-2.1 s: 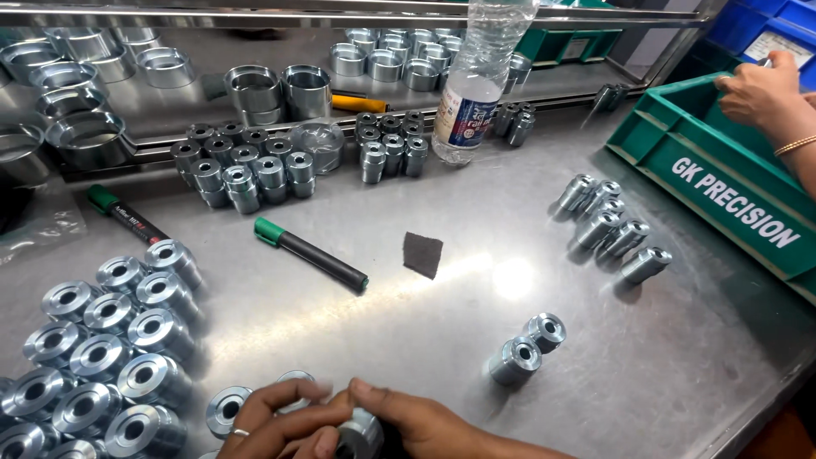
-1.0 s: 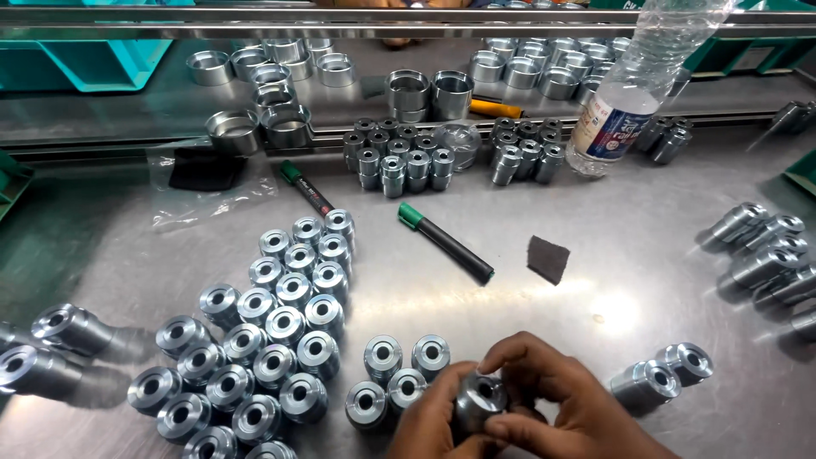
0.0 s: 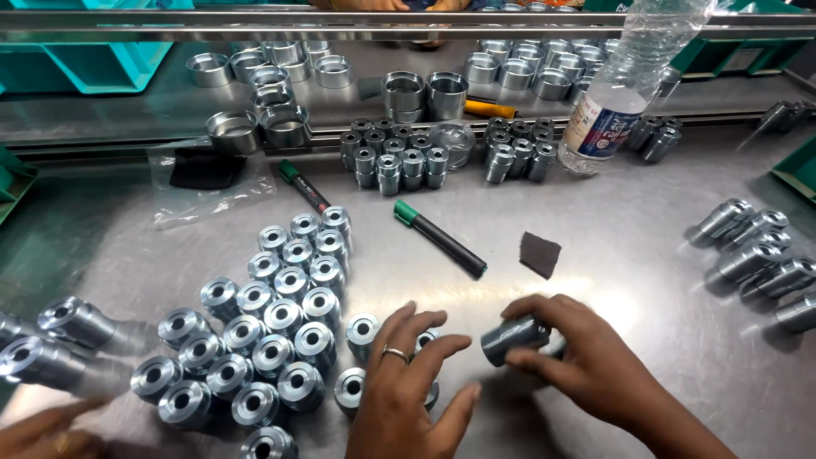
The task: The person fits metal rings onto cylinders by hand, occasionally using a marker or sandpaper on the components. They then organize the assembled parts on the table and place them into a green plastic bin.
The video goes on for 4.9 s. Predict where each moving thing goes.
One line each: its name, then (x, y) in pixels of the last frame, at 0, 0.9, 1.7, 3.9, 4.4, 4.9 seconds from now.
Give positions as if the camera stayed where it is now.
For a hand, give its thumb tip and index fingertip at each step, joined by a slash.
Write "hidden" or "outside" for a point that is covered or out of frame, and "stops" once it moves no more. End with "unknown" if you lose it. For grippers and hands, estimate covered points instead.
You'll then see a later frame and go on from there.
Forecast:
stepped steel cylinder: (515, 339) (507, 378) (494, 399) hidden hidden hidden
stepped steel cylinder: (674, 360) (674, 360) (674, 360) (526, 325) (513, 370) (507, 365)
left hand: (471, 393)/(462, 345) (492, 407)/(483, 353) (479, 411)/(484, 362) (441, 354)/(450, 346) (514, 390)/(506, 338) (503, 397)/(497, 342)
right hand: (514, 359)/(512, 324) (513, 394)/(507, 354) (493, 436)/(494, 372) (533, 344)/(522, 309) (519, 319)/(499, 376) (526, 337)/(499, 356)

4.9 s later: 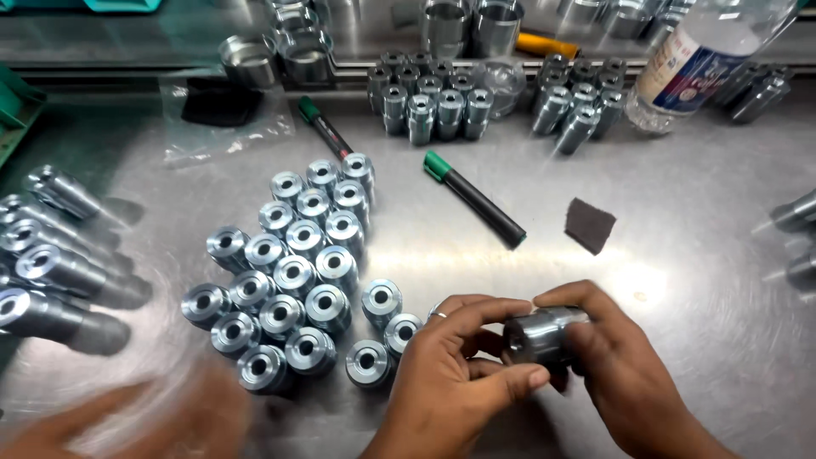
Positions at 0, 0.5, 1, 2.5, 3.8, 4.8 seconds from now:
stepped steel cylinder: hidden hidden hidden hidden (592, 274) (524, 313)
left hand: (544, 381)/(541, 314) (519, 385)/(515, 316) (569, 386)/(563, 370) (446, 319)/(433, 268) (487, 322)/(484, 275) (518, 346)/(515, 285)
right hand: (575, 309)/(536, 325) (559, 390)/(561, 327) (651, 255)/(666, 234) outside (613, 279)/(595, 217) (536, 328)/(537, 294)

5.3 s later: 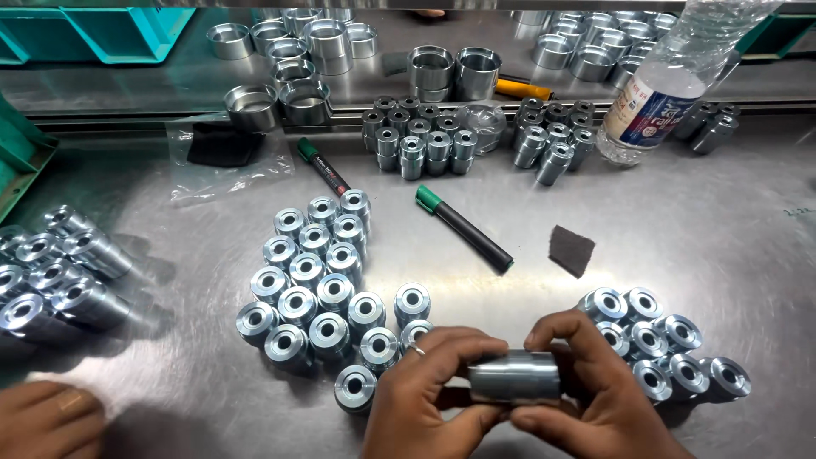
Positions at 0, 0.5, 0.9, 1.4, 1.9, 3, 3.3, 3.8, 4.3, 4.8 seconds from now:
black marker with green cap: (464, 228) (464, 228) (464, 228) (464, 228) (464, 228) (464, 228) (464, 228) (464, 228) (464, 228) (573, 261)
stepped steel cylinder: (609, 339) (566, 348) (482, 420) (519, 400) (484, 414) hidden hidden hidden hidden hidden
stepped steel cylinder: (649, 381) (649, 381) (649, 381) hidden hidden (530, 411) (518, 395) (515, 385) hidden hidden
left hand: (513, 414)/(503, 358) (446, 384)/(450, 338) (519, 425)/(515, 375) (513, 438)/(509, 368) (411, 417)/(439, 395) (255, 398)/(243, 425) (267, 394)/(254, 418) (223, 365)/(317, 313) (206, 373)/(291, 296) (187, 336)/(214, 330)
right hand: (522, 414)/(531, 348) (559, 363)/(552, 327) (522, 367)/(481, 378) (538, 433)/(540, 365) (544, 438)/(551, 359) (550, 350)/(504, 400) (567, 425)/(527, 355) (521, 402)/(525, 353) (498, 284)/(499, 248) (520, 287)/(533, 281)

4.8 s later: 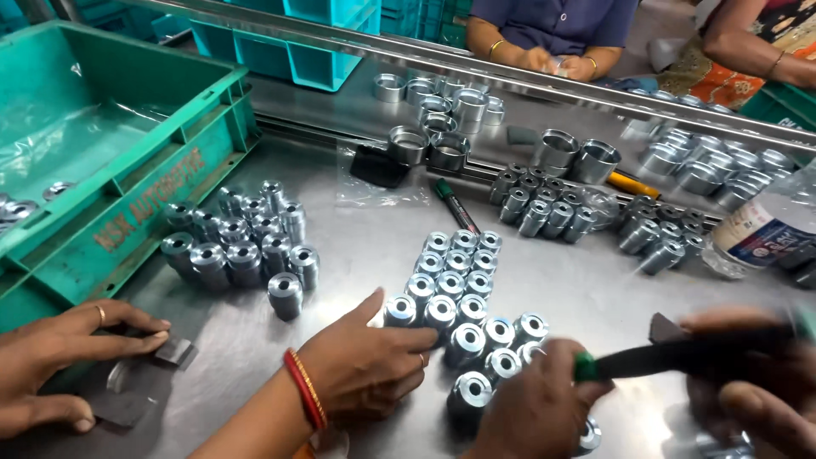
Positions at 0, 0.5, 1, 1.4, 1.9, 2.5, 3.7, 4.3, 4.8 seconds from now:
black marker with green cap: (689, 352) (614, 303) (567, 323) (566, 321) (571, 321) (567, 320) stops
left hand: (371, 311)/(397, 311) (159, 399)/(163, 398) (325, 327)/(326, 329) (339, 291)/(349, 287) (423, 307)/(418, 315) (282, 405)/(266, 411) (489, 267)/(501, 260) (369, 304)/(375, 296) (308, 442)/(296, 435)
right hand: (639, 358)/(649, 358) (545, 304)/(539, 292) (497, 330)/(498, 322) (498, 327)/(500, 317) (498, 330)/(499, 322) (497, 328)/(499, 322) (500, 327)/(503, 318) (497, 328)/(499, 320) (491, 330)/(494, 322)

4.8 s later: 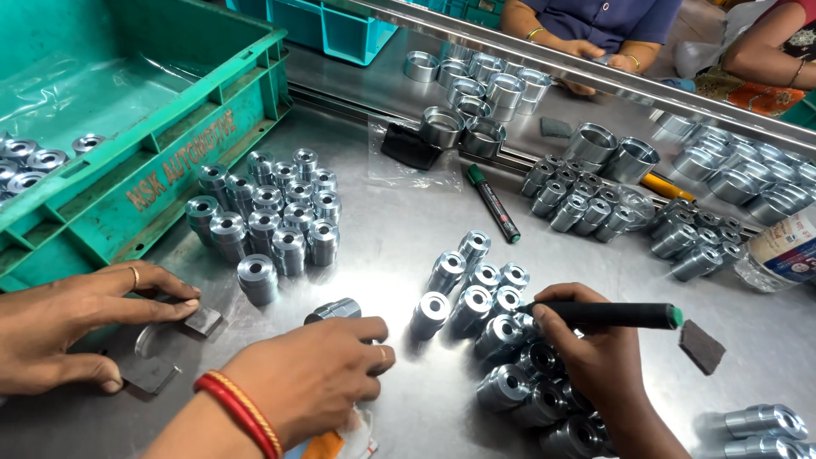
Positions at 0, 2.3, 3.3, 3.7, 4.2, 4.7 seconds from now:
black marker with green cap: (607, 314) (781, 381) (668, 346) stops
stepped steel cylinder: hidden hidden hidden hidden (681, 391) (640, 406)
bunch of steel cylinders: (504, 338) (504, 338) (464, 306) (431, 306) (447, 301) (447, 301)
left hand: (345, 412)/(332, 403) (205, 330)/(236, 290) (335, 326)/(334, 318) (559, 316)/(540, 266) (641, 378)/(637, 356) (665, 383)/(660, 384)
right hand: (535, 316)/(536, 308) (719, 367)/(758, 334) (634, 358)/(650, 305) (701, 400)/(726, 365) (678, 396)/(669, 368) (644, 382)/(617, 408)

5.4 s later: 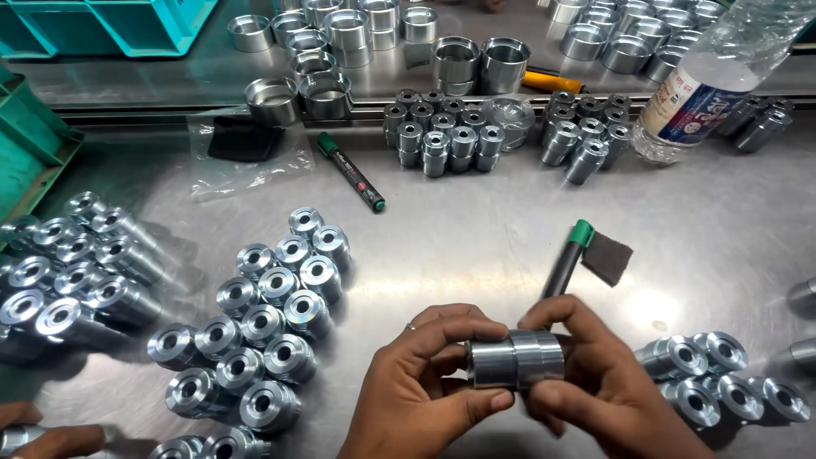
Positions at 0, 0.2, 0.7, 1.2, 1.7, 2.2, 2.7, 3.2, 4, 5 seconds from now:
stepped steel cylinder: (516, 360) (478, 377) (441, 349) stops
stepped steel cylinder: (671, 358) (671, 358) (609, 385) (509, 410) (507, 376) (512, 380) (503, 404) (480, 396) (415, 362) (415, 362)
stepped steel cylinder: (690, 402) (690, 402) (690, 402) (690, 402) (690, 402) (690, 402) (690, 402) outside (503, 449) outside
left hand: (508, 400)/(501, 340) (496, 402)/(490, 346) (461, 368)/(454, 321) (514, 385)/(517, 374) (507, 411)/(501, 343) (506, 420)/(501, 351) (526, 423)/(521, 370) (489, 414)/(477, 371) (515, 394)/(518, 377) (526, 417)/(531, 362)
right hand: (538, 393)/(537, 331) (545, 370)/(555, 302) (607, 403)/(596, 369) (517, 347)/(493, 399) (528, 398)/(536, 352) (533, 410)/(537, 342) (623, 411)/(650, 363) outside/(569, 412) (528, 347)/(497, 389) (618, 363)/(628, 295)

